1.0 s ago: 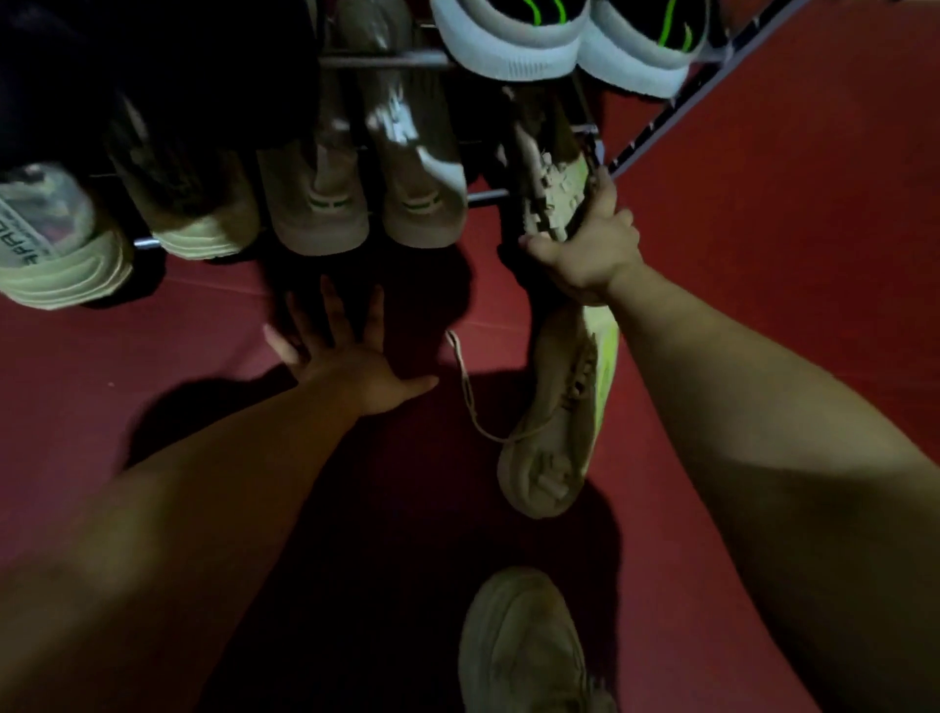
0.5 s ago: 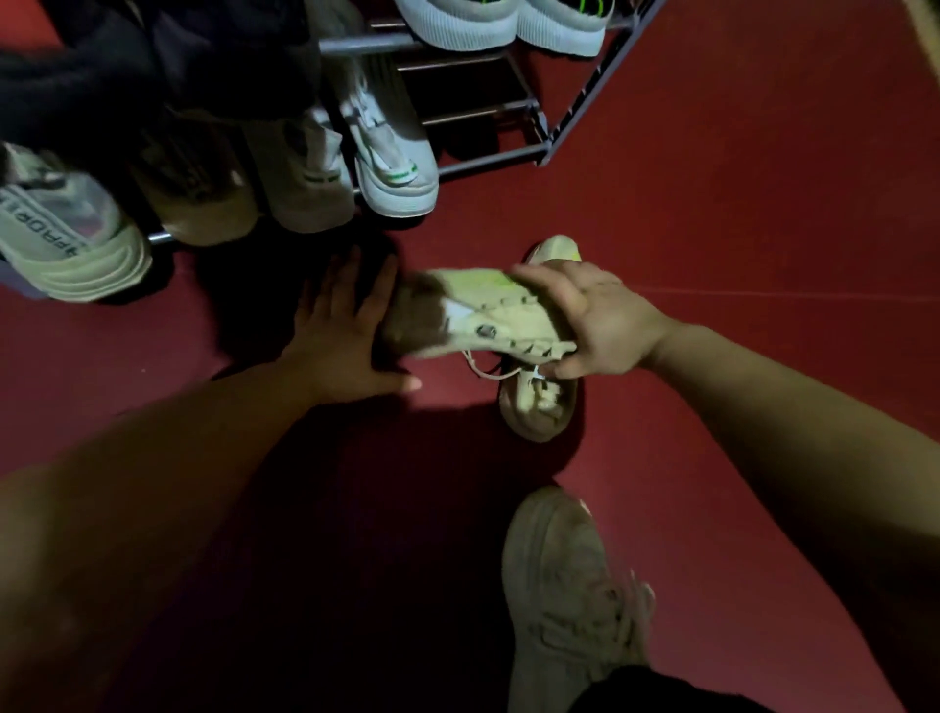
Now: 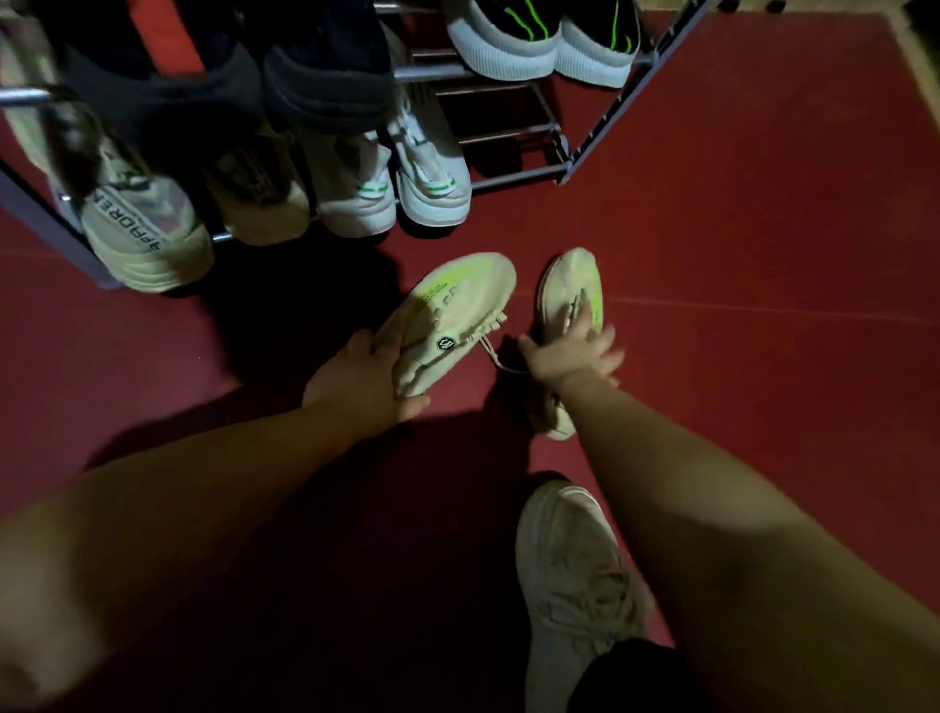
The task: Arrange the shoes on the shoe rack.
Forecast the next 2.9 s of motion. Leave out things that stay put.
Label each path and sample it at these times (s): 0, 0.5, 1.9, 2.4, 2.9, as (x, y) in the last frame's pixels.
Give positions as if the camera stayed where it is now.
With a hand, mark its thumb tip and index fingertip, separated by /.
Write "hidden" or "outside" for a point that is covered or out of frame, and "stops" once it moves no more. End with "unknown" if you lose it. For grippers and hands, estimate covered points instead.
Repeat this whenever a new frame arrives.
cream sneaker with lime accent: (445, 320) (456, 338) (535, 162) (525, 155) (511, 157)
cream sneaker with lime accent: (567, 331) (540, 312) (628, 129) (594, 120) (594, 120)
left hand: (430, 399)/(402, 312) (448, 464)/(493, 370) (560, 237)/(564, 164) (555, 185)/(523, 143) (537, 175)/(515, 136)
right hand: (519, 339)/(586, 298) (512, 401)/(543, 330) (566, 184)/(592, 111) (554, 177)/(560, 133) (562, 180)/(559, 144)

